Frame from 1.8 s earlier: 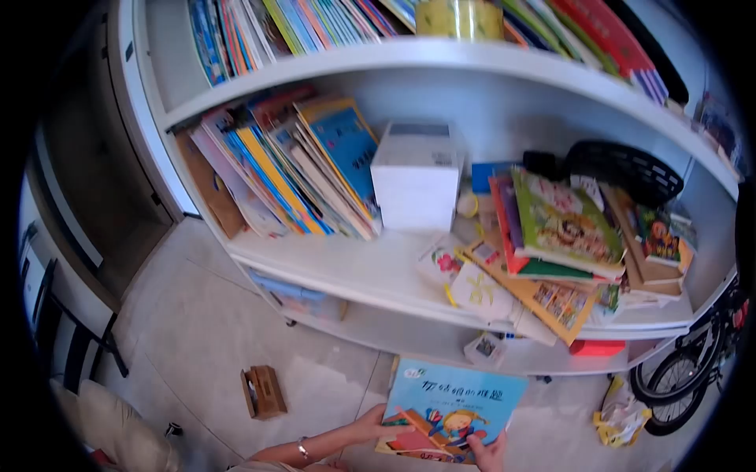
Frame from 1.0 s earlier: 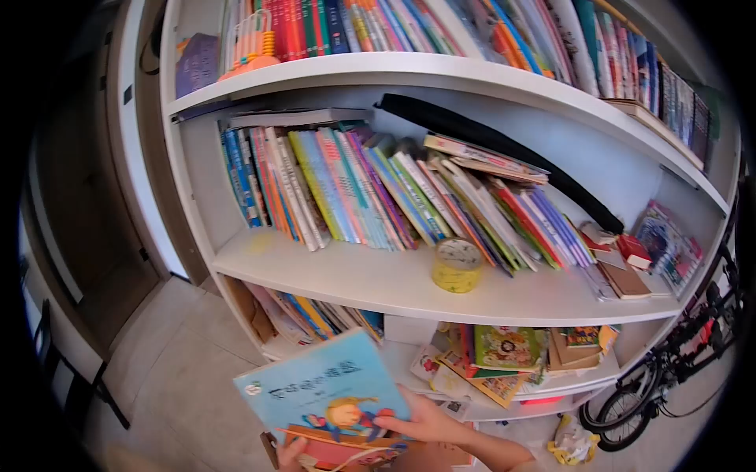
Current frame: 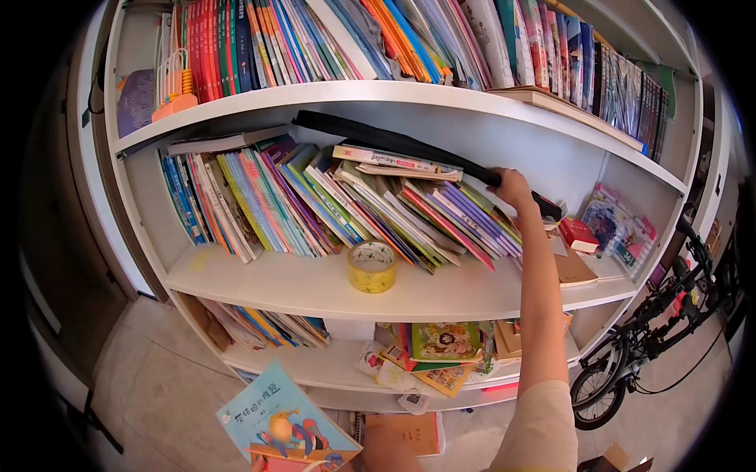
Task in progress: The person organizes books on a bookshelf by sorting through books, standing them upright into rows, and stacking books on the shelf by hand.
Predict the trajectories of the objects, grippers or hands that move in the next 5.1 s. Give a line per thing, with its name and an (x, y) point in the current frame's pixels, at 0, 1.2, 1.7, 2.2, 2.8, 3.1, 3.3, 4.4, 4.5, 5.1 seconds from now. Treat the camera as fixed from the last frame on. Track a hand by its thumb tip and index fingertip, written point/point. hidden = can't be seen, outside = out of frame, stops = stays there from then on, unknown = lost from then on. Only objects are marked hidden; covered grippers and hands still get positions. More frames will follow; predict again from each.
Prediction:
stack of picture books with light blue cover: (287, 428) (354, 451) (381, 460) (359, 454) (329, 445) (321, 435) (318, 420) (342, 435) (347, 438) (295, 352)
long black racket bag: (431, 151) outside outside hidden hidden hidden hidden hidden hidden hidden
cream picture book with fish illustration: (399, 151) (399, 151) (399, 151) (399, 151) (390, 152) (388, 140) (354, 271) (344, 446) (347, 448) (297, 362)
left hand: (260, 455)/(268, 446) (319, 448)/(323, 440) (352, 457)/(355, 452) unknown
right hand: (491, 191)/(489, 168) outside outside unknown

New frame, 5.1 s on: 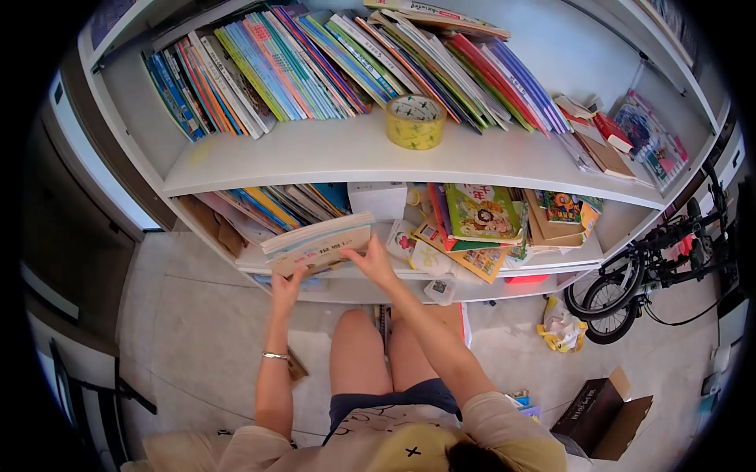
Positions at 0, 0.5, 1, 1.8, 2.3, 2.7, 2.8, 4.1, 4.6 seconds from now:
stack of picture books with light blue cover: (319, 240) (328, 264) (348, 337) (359, 337) (378, 353) (370, 356) (371, 352) (383, 332) (398, 314)
cream picture book with fish illustration: (321, 251) (322, 268) (332, 347) (339, 346) (356, 364) (350, 362) (351, 358) (367, 331) (380, 317)
yellow cartoon book bundled with a red-edged book: (437, 18) (437, 18) (437, 18) (437, 18) (422, 10) (488, 11) (503, 38) (399, 378) (437, 361)
left hand: (303, 268)/(294, 257) (308, 286)/(306, 279) (319, 363)/(331, 361) (325, 368)/(339, 362) (349, 391)/(364, 380) (342, 389)/(350, 382) (340, 384)/(348, 378) (369, 369)/(369, 361) (378, 354)/(373, 344)
right hand: (341, 251)/(359, 227) (348, 272)/(363, 261) (478, 115)/(475, 93) (529, 40)/(521, 23) (458, 28)/(442, 10) (527, 43)/(523, 19) (555, 72)/(555, 53) (447, 381)/(450, 350) (478, 370)/(479, 352)

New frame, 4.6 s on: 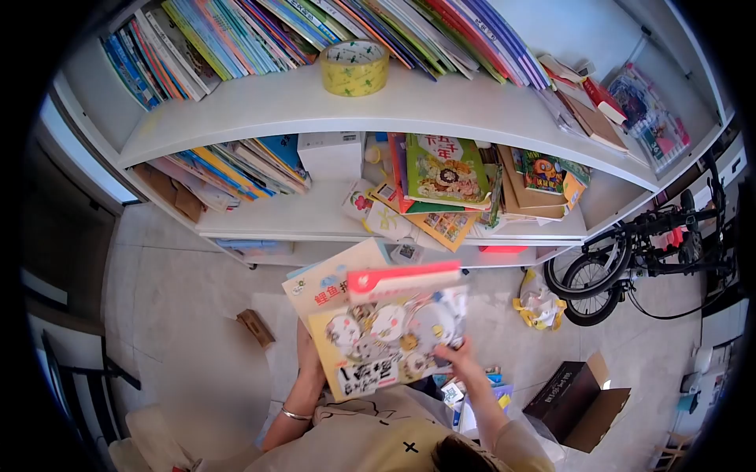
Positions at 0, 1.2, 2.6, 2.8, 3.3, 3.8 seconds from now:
stack of picture books with light blue cover: (348, 281) (354, 277) (351, 283) (357, 293) (348, 288) (335, 288)
cream picture book with fish illustration: (334, 283) (343, 285) (354, 296) (352, 304) (342, 295) (334, 297)
yellow cartoon book bundled with a red-edged book: (390, 334) (439, 173) stops
left hand: (325, 324)/(322, 313) (299, 316)/(312, 306) (321, 318)/(323, 303) (322, 320)/(326, 309) (314, 308)/(321, 304) (305, 305)/(310, 298)
right hand: (432, 349)/(437, 327) (442, 290)/(468, 239) (449, 189)/(464, 147) (398, 48)/(406, 4) (357, 20)/outside (339, 9)/outside

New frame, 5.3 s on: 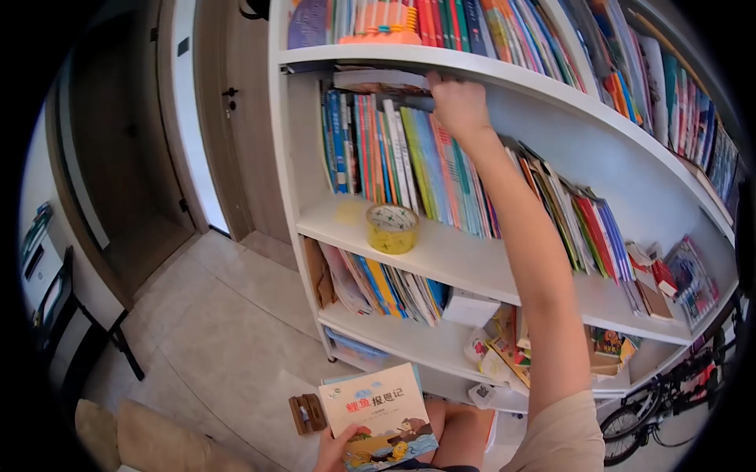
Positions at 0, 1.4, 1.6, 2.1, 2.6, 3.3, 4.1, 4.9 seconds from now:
stack of picture books with light blue cover: (384, 413) (413, 416) (425, 409) (447, 404) (453, 396) (453, 386) (614, 243) (588, 212)
cream picture book with fish illustration: (378, 419) (409, 417) (422, 410) (445, 407) (454, 397) (452, 389) (611, 239) (580, 205)
white-edged book with dark picture cover: (384, 80) (557, 336) (564, 339) stops
green history comic book: (662, 263) (662, 263) (662, 263) (615, 216) (616, 232) hidden hidden (594, 185)
pink workbook: (595, 236) (595, 236) (595, 236) (595, 236) (589, 232) (576, 208) (581, 217) (581, 217)
red illustrated book with green title: (588, 236) (588, 236) (588, 236) (588, 236) (585, 229) (568, 203) (578, 216) (578, 216)
left hand: (355, 426)/(359, 425) (387, 417)/(386, 413) (400, 414)/(399, 414) (424, 409)/(423, 411) (433, 394)/(433, 397) (429, 381)/(429, 376) (616, 228)/(608, 226) (619, 225)/(591, 207)
right hand: (439, 96)/(437, 87) (580, 362)/(576, 347) (626, 317)/(623, 310) (621, 239)/(617, 243) (618, 245)/(610, 242) (590, 227)/(576, 226) (611, 227)/(596, 223) (591, 239)/(594, 235)

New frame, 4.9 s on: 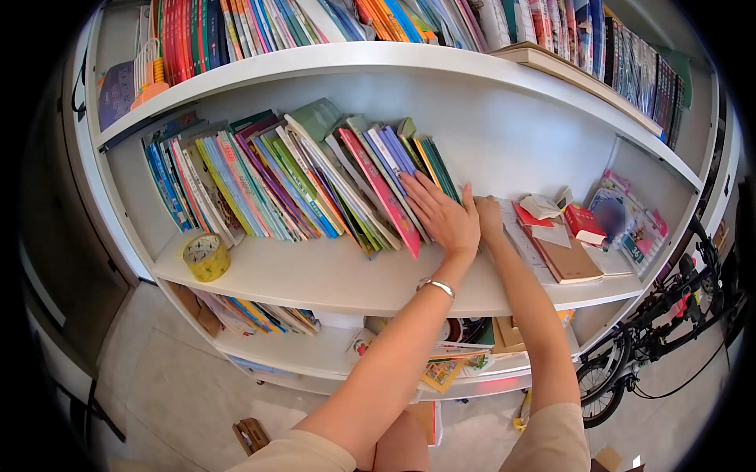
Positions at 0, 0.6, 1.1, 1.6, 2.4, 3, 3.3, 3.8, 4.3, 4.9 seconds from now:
stack of picture books with light blue cover: (443, 177) (474, 216) hidden hidden (449, 209) (438, 183) (427, 178) (448, 209) stops
cream picture book with fish illustration: (430, 171) (448, 185) hidden hidden (435, 210) (433, 181) (429, 178) (452, 204) stops
green history comic book: (412, 144) (413, 146) (385, 122) (319, 129) (321, 155) (208, 332) (216, 369) (246, 383) (263, 388) (276, 386)
green history comic book: (369, 189) (369, 189) (369, 189) (369, 189) (369, 189) (369, 189) (369, 189) (362, 165) (338, 152) (254, 305)
pink workbook: (382, 191) (382, 191) (382, 191) (382, 191) (382, 191) (382, 191) (382, 191) (372, 171) (274, 217) (274, 217)
red illustrated book with green title: (376, 191) (376, 191) (376, 191) (376, 191) (376, 191) (376, 191) (376, 191) (373, 167) (328, 212) (328, 212)
left hand: (468, 183)/(413, 173) (476, 204)/(432, 179) (465, 204)/(430, 177) (473, 234)/(455, 210) (383, 208)/(346, 189) (205, 382)/(191, 363) (210, 403)/(198, 387) (240, 415)/(231, 399) (257, 421)/(243, 399) (268, 413)/(256, 391)
right hand: (460, 206)/(467, 199) (445, 159)/(443, 153) (395, 133)/(401, 132) (340, 168)/(341, 151) (456, 260)/(446, 226) (447, 207)/(455, 169) (430, 186)/(444, 152) (385, 197)/(384, 186) (357, 168)/(363, 166) (277, 361)/(265, 342)

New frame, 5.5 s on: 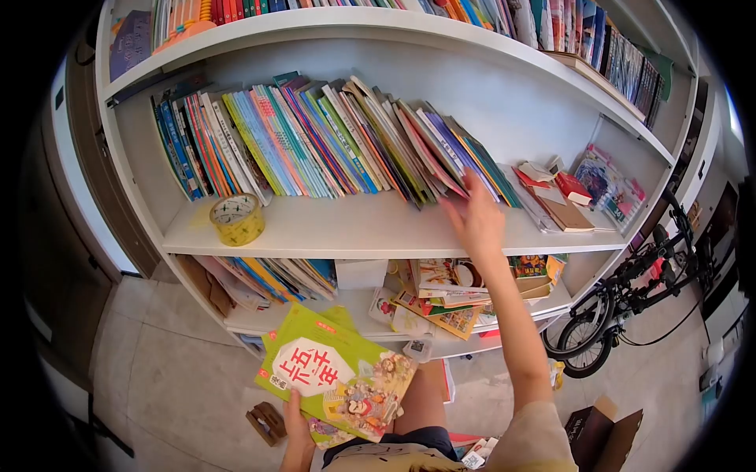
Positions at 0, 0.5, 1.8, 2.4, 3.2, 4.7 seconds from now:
green history comic book: (325, 383) (351, 371) (340, 384) (348, 388) (351, 389) (348, 378)
green history comic book: (337, 372) (356, 376) (355, 379) (358, 383) (361, 384) (351, 375)
pink workbook: (433, 150) (433, 130) (444, 231) (480, 190) (528, 333) hidden
red illustrated book with green title: (426, 151) (420, 133) (423, 241) stops
left hand: (292, 389)/(301, 380) (309, 386)/(316, 377) (313, 385)/(320, 381) (318, 388)/(326, 383) (322, 385)/(327, 380) (323, 392)/(320, 370)
right hand: (453, 200)/(470, 172) (440, 165)/(445, 151) (432, 270)/(420, 252) (531, 204)/(529, 199) (570, 329)/(569, 327) (427, 282)/(428, 266)

